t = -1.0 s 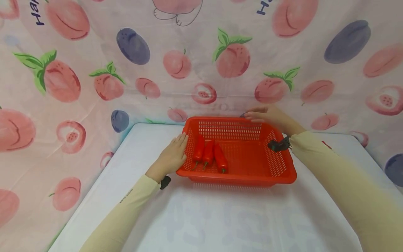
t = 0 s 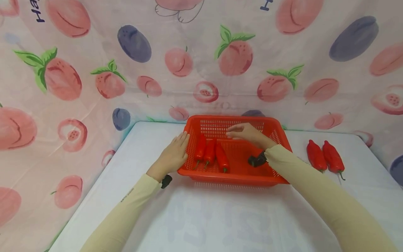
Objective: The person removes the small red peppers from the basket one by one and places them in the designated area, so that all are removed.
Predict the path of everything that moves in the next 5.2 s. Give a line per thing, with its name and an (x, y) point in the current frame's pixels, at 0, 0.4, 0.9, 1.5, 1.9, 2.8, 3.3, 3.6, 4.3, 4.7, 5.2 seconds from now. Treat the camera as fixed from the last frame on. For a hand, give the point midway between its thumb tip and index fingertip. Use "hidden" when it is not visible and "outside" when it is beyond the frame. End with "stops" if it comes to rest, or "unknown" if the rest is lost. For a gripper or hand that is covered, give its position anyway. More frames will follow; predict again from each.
right hand: (228, 133) (226, 139) (226, 141) (227, 144) (226, 147) (224, 149) (224, 152) stops

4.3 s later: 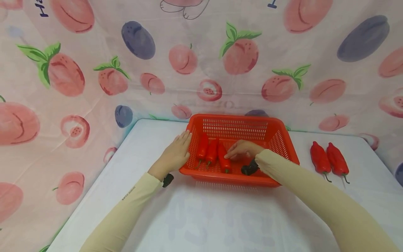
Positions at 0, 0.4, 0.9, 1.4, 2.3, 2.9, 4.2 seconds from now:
right hand: (227, 157) (228, 156) (228, 154) (225, 149) (224, 149) (225, 153) (230, 151)

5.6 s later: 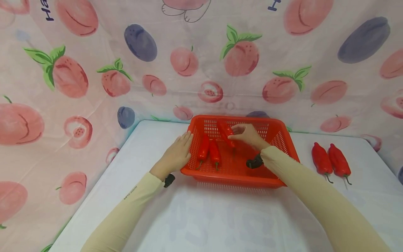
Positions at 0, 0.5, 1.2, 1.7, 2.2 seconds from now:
small red pepper: (227, 135) (227, 126) (236, 115) (250, 113) (274, 112)
right hand: (230, 133) (230, 127) (239, 117) (254, 114) (278, 116)

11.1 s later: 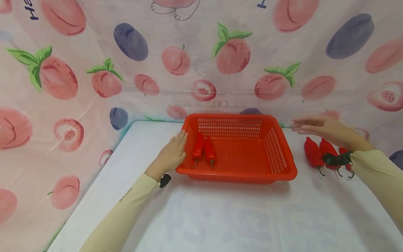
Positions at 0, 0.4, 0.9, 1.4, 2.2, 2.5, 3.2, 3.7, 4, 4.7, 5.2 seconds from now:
right hand: (296, 126) (278, 123) (260, 121) (244, 121) (223, 129) (218, 134) (214, 142) (213, 144) (211, 144) unknown

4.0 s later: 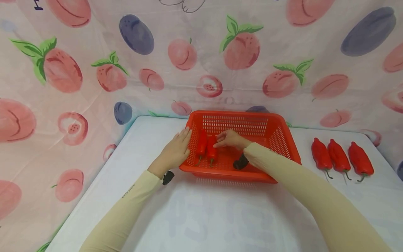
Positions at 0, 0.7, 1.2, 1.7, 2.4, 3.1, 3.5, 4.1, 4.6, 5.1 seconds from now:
small red pepper: (212, 148) (212, 148) (213, 148) (212, 147) (212, 146) (212, 145) (212, 145) (211, 137) (212, 129) (215, 120)

